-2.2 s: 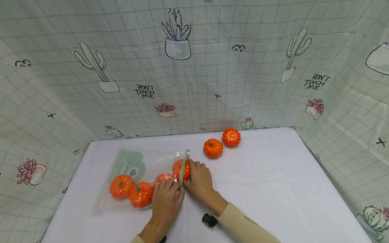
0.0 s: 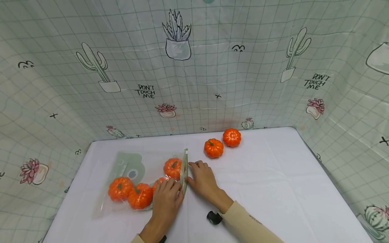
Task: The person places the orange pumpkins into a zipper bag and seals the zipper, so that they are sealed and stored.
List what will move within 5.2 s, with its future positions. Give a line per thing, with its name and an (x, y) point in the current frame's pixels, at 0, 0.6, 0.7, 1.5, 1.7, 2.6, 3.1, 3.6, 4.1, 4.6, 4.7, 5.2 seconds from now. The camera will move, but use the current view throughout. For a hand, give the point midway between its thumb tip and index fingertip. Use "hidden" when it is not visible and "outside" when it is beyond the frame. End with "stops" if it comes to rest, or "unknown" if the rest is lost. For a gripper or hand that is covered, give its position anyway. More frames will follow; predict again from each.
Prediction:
small orange pumpkin: (213, 148) (213, 148) (213, 148) (213, 148) (212, 148) (207, 158) (194, 170) (185, 173) (182, 173) (178, 171) stops
right hand: (189, 169) (213, 156) (217, 154) (217, 151) (216, 149) (210, 159) (198, 171) (189, 173) (187, 173) stops

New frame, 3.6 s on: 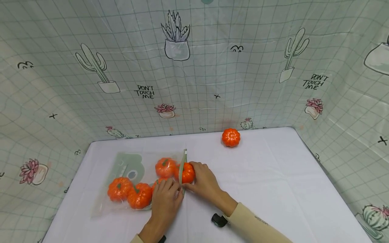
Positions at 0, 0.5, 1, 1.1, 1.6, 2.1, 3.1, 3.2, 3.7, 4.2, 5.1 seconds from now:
small orange pumpkin: (185, 173) (181, 173) (177, 171) (177, 171) (175, 171) (174, 170) (169, 170) stops
right hand: (188, 173) (186, 173) (186, 171) (186, 171) (186, 170) (186, 171) (203, 163) (206, 161) (223, 148) (232, 140) (231, 138)

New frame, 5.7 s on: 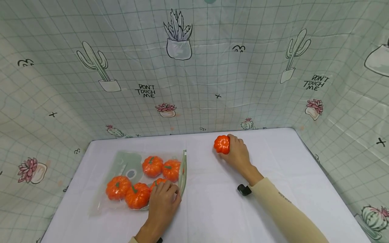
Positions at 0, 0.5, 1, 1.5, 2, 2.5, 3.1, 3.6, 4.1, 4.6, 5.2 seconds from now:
small orange pumpkin: (222, 144) (207, 162) (197, 171) (191, 173) (187, 174) (183, 176) (182, 176) (181, 175) (177, 172) stops
right hand: (225, 145) (209, 162) (199, 170) (192, 172) (187, 174) (185, 175) (187, 176) (186, 174) stops

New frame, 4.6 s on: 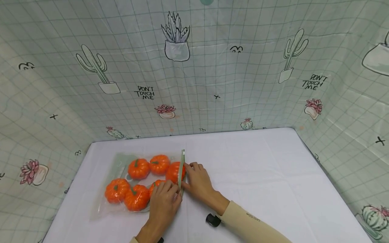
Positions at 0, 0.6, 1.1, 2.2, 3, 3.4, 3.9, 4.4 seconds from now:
left hand: (181, 191) (181, 192) (181, 191) (181, 195) (174, 169) (173, 155) (175, 150) (179, 150)
right hand: (184, 172) (185, 174) (184, 177) (197, 171) (197, 166) (194, 164) (191, 160) (189, 158)

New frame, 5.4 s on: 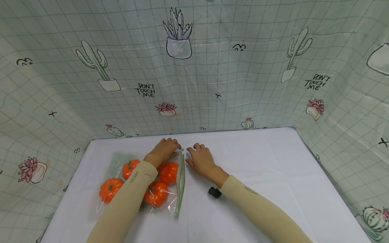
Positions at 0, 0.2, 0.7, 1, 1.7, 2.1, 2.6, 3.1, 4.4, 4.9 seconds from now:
right hand: (189, 154) (189, 154) (187, 153) (185, 152) (184, 153) (184, 155) (185, 156) (185, 158) (185, 167) (185, 169)

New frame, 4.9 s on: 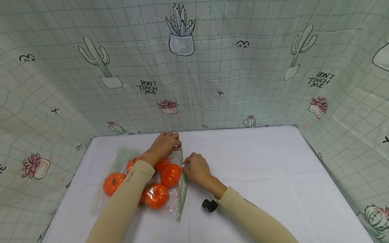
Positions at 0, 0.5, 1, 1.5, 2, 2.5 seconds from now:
right hand: (187, 167) (187, 169) (187, 172) (188, 177) (189, 185) (191, 195)

